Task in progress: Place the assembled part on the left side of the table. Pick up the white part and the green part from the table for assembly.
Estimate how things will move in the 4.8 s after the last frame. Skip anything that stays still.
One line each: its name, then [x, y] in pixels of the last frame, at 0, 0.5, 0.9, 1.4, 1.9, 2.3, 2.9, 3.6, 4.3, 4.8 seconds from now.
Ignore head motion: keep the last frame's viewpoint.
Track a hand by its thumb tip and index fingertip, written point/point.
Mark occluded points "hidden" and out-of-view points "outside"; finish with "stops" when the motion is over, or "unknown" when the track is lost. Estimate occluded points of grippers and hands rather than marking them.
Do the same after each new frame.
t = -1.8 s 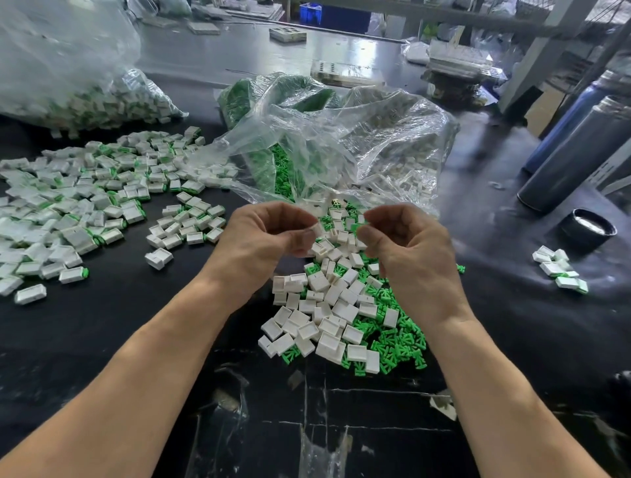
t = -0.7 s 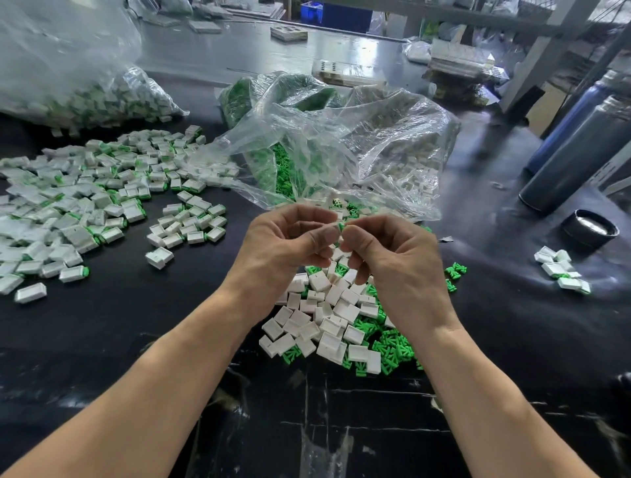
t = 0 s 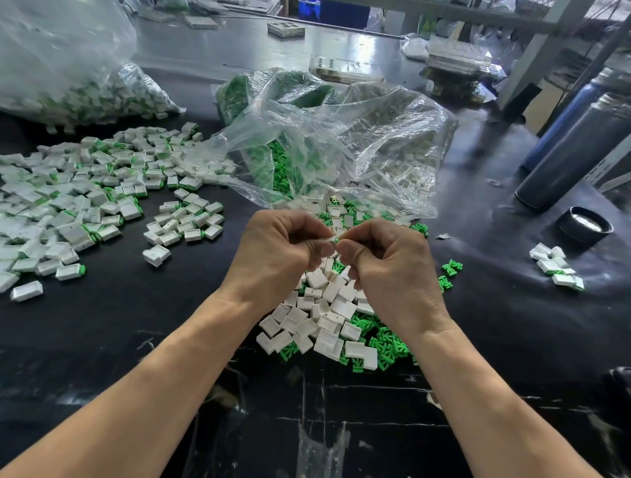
white plastic housing: [330, 240] [330, 244] [329, 233] [360, 252] [366, 247] [368, 249] [365, 246] [363, 247] [332, 226] [333, 233]
green plastic clip: [337, 240] [337, 242] [350, 247] [368, 254] [372, 251] [375, 250] hidden hidden [338, 226] [339, 234]
left hand: [330, 248]/[332, 242] [329, 252]/[336, 243] [327, 243]/[329, 238] [361, 258]/[358, 255] [372, 253]/[368, 250] [369, 254]/[366, 252] [369, 254]/[365, 251] [369, 253]/[366, 251] [338, 234]/[335, 228] [335, 240]/[331, 232]
right hand: [339, 244]/[337, 245] [338, 250]/[336, 252] [342, 237]/[337, 237] [368, 214]/[332, 247] [372, 220]/[343, 244] [375, 215]/[343, 251] [374, 217]/[339, 246] [375, 219]/[340, 253] [344, 230]/[340, 223] [343, 234]/[341, 231]

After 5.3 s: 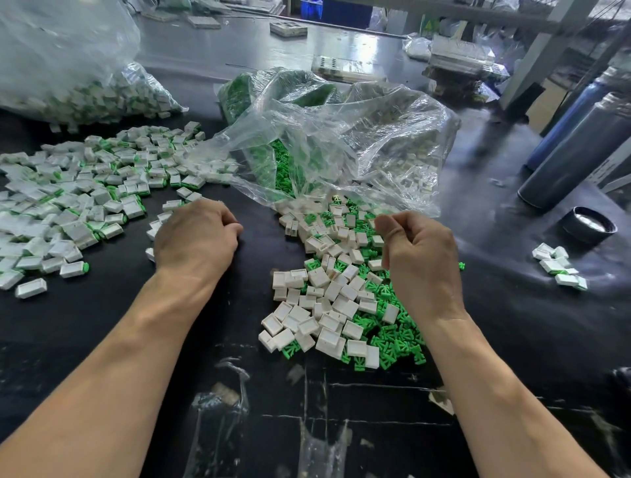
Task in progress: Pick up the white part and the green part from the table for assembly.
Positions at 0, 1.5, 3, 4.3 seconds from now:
left hand: [240, 224]/[239, 225] [313, 266]/[314, 259] [323, 229]/[329, 215] [320, 221]/[323, 217]
right hand: [382, 212]/[378, 233] [335, 248]/[335, 245] [353, 223]/[351, 232] [349, 233]/[349, 215]

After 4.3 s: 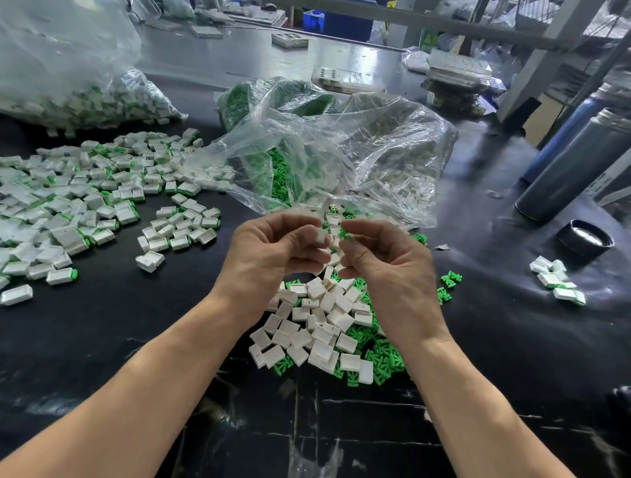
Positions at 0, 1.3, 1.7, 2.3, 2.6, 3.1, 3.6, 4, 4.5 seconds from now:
white plastic housing: [321, 236] [330, 235] [331, 240] [332, 239] [333, 240] [331, 234] [331, 242] [332, 242] [357, 253]
green plastic clip: [344, 235] [341, 232] [339, 239] [339, 237] [339, 236] [339, 234] [340, 241] [339, 242] [365, 255]
left hand: [314, 231]/[318, 227] [330, 244]/[330, 238] [329, 248]/[332, 240] [326, 247]/[332, 240] [328, 249]/[334, 243] [328, 239]/[329, 240] [330, 248]/[331, 244] [332, 247]/[334, 238] [358, 261]/[359, 254]
right hand: [344, 243]/[344, 226] [342, 241]/[344, 227] [341, 246]/[343, 244] [340, 246]/[341, 244] [340, 246]/[343, 242] [344, 240]/[342, 241] [341, 246]/[338, 245] [346, 248]/[339, 250] [369, 220]/[330, 261]

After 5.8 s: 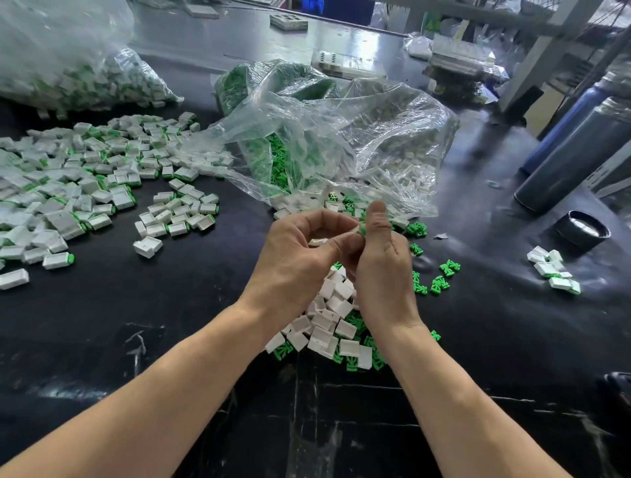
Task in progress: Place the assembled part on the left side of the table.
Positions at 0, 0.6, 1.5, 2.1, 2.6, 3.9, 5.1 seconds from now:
white plastic housing: [355, 230] [336, 224] hidden hidden hidden hidden hidden
green plastic clip: [362, 230] [342, 222] hidden hidden hidden hidden hidden
white plastic housing: hidden hidden hidden [316, 274] [316, 270] [306, 241] [329, 227]
left hand: [358, 239]/[357, 233] [340, 232]/[337, 223] [244, 215]/[244, 214] [291, 264]/[312, 269] [301, 268]/[316, 268] [303, 240]/[309, 236] [318, 226]/[326, 227]
right hand: [377, 198]/[330, 247] [348, 219]/[346, 230] [376, 222]/[379, 247] [324, 262]/[317, 255] [324, 265]/[320, 262] [346, 228]/[345, 228] [350, 218]/[348, 220]

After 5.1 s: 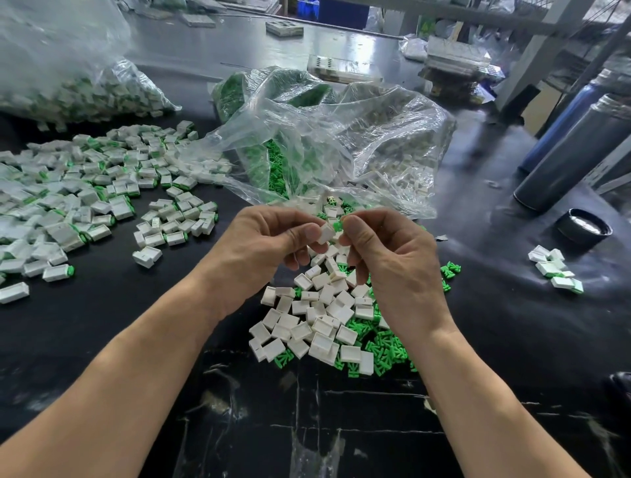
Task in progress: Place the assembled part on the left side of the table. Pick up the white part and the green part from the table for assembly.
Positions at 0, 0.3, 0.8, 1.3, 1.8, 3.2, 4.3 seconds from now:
white plastic housing: [326, 233] [326, 235] [324, 231] [332, 227] [363, 240] [355, 242] hidden
green plastic clip: [337, 226] [333, 228] [331, 231] [340, 227] [373, 239] [361, 238] hidden
left hand: [316, 233]/[324, 232] [316, 231]/[325, 236] [322, 237]/[321, 233] [330, 235]/[329, 228] [363, 242]/[359, 235] [360, 249]/[359, 248] [242, 224]/[231, 231]
right hand: [348, 223]/[345, 226] [340, 227]/[339, 228] [333, 236]/[334, 235] [353, 222]/[339, 235] [394, 199]/[347, 237] [374, 217]/[338, 267] [373, 238]/[372, 244]

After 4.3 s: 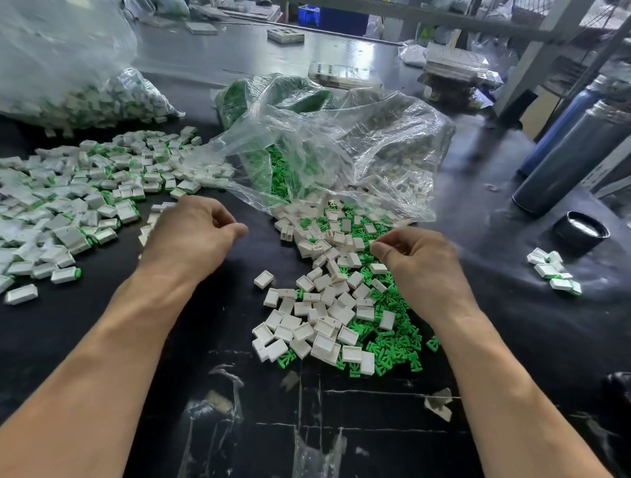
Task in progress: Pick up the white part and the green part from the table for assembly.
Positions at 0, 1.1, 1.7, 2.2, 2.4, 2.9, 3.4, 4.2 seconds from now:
white plastic housing: hidden [305, 251] [325, 245] [328, 237] [327, 235] [327, 229] [335, 236] [334, 243]
green plastic clip: hidden hidden [357, 249] [352, 239] [353, 236] [357, 222] [346, 229] [338, 238]
left hand: [245, 227]/[234, 234] [312, 248]/[306, 244] [327, 250]/[324, 240] [331, 237]/[329, 228] [331, 232]/[325, 227] [323, 230]/[328, 226] [331, 241]/[331, 234] [336, 248]/[334, 245]
right hand: [373, 240]/[372, 247] [351, 270]/[350, 269] [355, 248]/[357, 247] [353, 244]/[354, 232] [354, 241]/[357, 227] [357, 229]/[359, 225] [351, 232]/[352, 223] [344, 237]/[343, 236]

